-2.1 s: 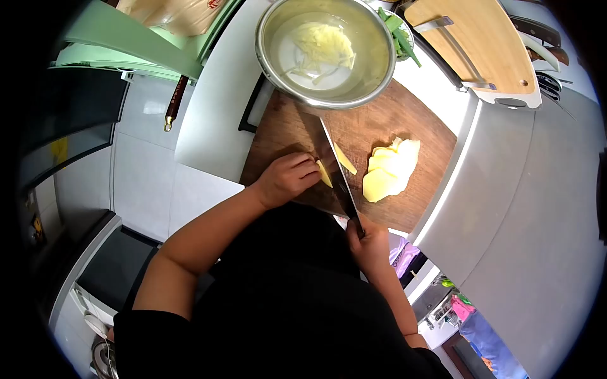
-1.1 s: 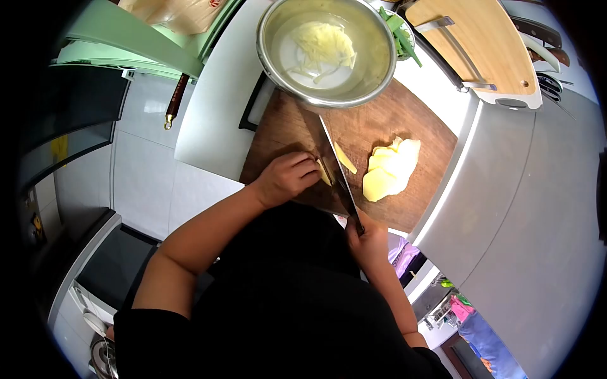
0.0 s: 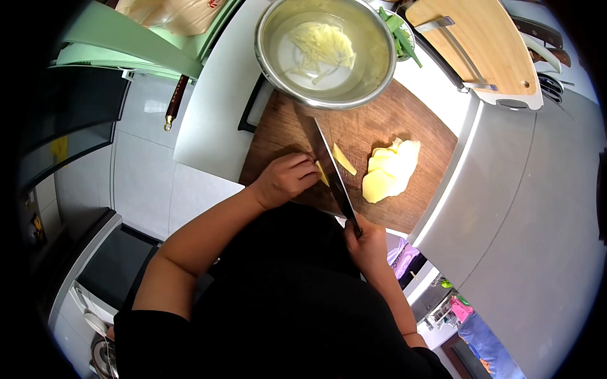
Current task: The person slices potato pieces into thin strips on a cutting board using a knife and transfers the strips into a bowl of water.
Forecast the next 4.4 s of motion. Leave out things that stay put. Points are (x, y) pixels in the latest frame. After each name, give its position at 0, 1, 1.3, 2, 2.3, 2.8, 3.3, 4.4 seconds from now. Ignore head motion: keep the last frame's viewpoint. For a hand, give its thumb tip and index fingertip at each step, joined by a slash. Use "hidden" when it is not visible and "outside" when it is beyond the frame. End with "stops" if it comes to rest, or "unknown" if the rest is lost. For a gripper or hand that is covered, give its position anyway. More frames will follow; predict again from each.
steel cleaver: (331, 174) (328, 166) (353, 178) (331, 228) (338, 232) (387, 210) stops
bunch of thin potato pieces: (321, 172) (327, 172) (328, 173) (343, 196) (338, 168) (342, 179) stops
left hand: (308, 181)/(315, 174) (311, 180)/(319, 175) (307, 175)/(317, 173) (349, 226)/(357, 189) (342, 167)/(347, 159) (337, 178)/(346, 175) (331, 182)/(346, 176) (330, 186)/(339, 177)
right hand: (347, 225)/(345, 207) (342, 218)/(342, 200) (363, 229)/(367, 210) (386, 238)/(379, 216) (394, 249)/(390, 229) (404, 259)/(416, 238) (402, 249)/(412, 239) (394, 256)/(407, 238)

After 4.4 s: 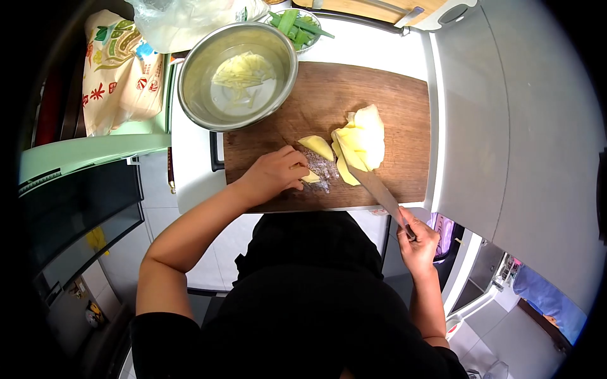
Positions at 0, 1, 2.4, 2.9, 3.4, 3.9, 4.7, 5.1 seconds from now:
steel cleaver: (371, 185) (365, 185) (360, 189) (359, 186) (330, 187) (317, 180) (311, 178) (317, 175)
left hand: (301, 187)/(304, 176) (293, 184)/(297, 175) (296, 181)/(299, 175) (288, 184)/(293, 175) (288, 191)/(299, 180) stops
right hand: (400, 231)/(402, 208) (395, 231)/(395, 208) (390, 232)/(390, 210) (389, 232)/(389, 209) (360, 226)/(356, 210) (353, 219)/(348, 201) (347, 217)/(338, 196) (347, 216)/(340, 197)

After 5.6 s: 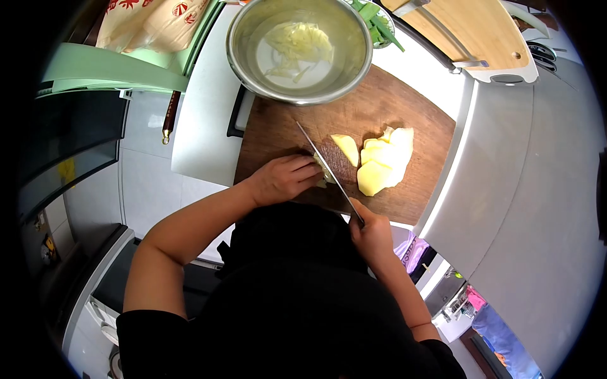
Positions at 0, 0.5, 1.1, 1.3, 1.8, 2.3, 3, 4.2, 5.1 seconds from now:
right hand: (352, 220)/(350, 200) (354, 222)/(352, 205) (353, 221)/(351, 203) (352, 223)/(351, 204) (351, 219)/(349, 204) (347, 218)/(345, 198) (348, 218)/(346, 201) (352, 220)/(351, 210) (351, 220)/(351, 219)

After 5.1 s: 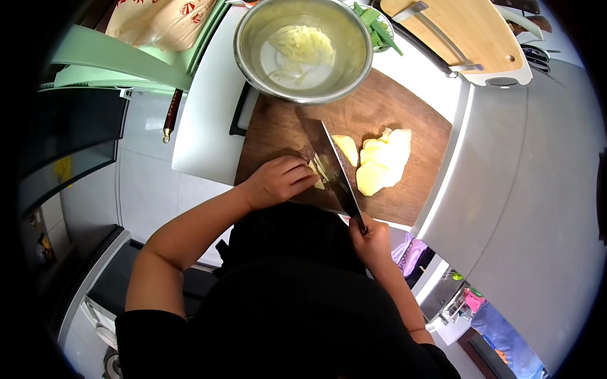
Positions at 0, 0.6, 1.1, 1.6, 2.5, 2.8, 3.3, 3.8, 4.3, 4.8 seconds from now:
steel cleaver: (334, 171) (334, 172) (326, 178) (328, 168) (314, 175) (325, 175) (323, 168) (319, 167) (318, 170) (323, 172)
left hand: (300, 186)/(313, 178) (294, 191)/(303, 186) (302, 188)/(314, 181) stops
right hand: (351, 218)/(351, 217) (351, 218)/(351, 215) (344, 228)/(342, 210) (340, 223)/(340, 203) (335, 225)/(335, 204) (342, 227)/(340, 209) (340, 220)/(339, 202) (337, 219)/(335, 199) (337, 221)/(333, 202) (339, 222)/(340, 222)

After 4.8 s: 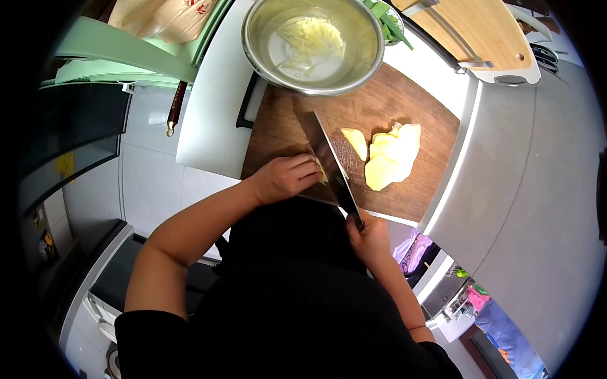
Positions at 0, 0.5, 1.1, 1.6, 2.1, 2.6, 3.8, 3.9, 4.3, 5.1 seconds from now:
steel cleaver: (332, 166) (332, 161) (323, 153) (329, 159) (328, 155) (340, 156) (310, 170) (326, 173) (324, 166) (319, 172)
right hand: (348, 217)/(349, 217) (348, 213)/(350, 215) (342, 207)/(341, 200) (345, 211)/(348, 216) (344, 208)/(346, 212) (353, 211)/(352, 203) (344, 217)/(344, 195) (344, 214)/(343, 193) (348, 219)/(345, 200) (343, 219)/(341, 199)

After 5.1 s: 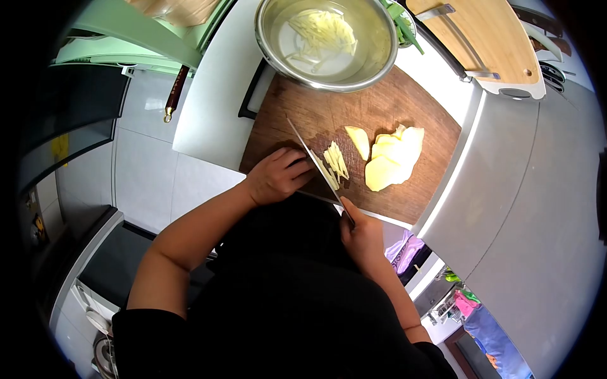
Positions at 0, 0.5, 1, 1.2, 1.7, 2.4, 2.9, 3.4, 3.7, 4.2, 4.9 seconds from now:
steel cleaver: (320, 169) (324, 162) (331, 162) (333, 176) (326, 217) (363, 211) (345, 211) (346, 185) (393, 148) (443, 164) (365, 175)
bunch of thin potato pieces: (330, 166) (331, 165) (334, 165) (355, 173) (343, 162) (347, 171) (346, 171) (354, 159) (388, 48) (371, 28) hidden
potato wedge: (358, 141) (358, 141) (358, 141) (358, 141) (358, 141) (358, 141) (358, 141) (358, 141) (358, 141) (358, 141) (343, 155)
left hand: (302, 180)/(313, 171) (303, 179)/(313, 170) (302, 178)/(315, 171) (271, 170)/(288, 163) (364, 206)/(364, 181) (346, 156)/(351, 159) (341, 164)/(355, 154) (373, 182)/(384, 153) (417, 55)/(418, 43) (375, 42)/(391, 29) (326, 162)/(341, 159)
right hand: (341, 218)/(341, 197) (345, 215)/(342, 198) (347, 216)/(348, 195) (376, 230)/(382, 203) (387, 226)/(385, 212) (359, 257)/(356, 261) (332, 252)/(329, 256) (330, 238)/(326, 246) (374, 218)/(366, 218) (416, 218)/(409, 220) (376, 225)/(377, 211)

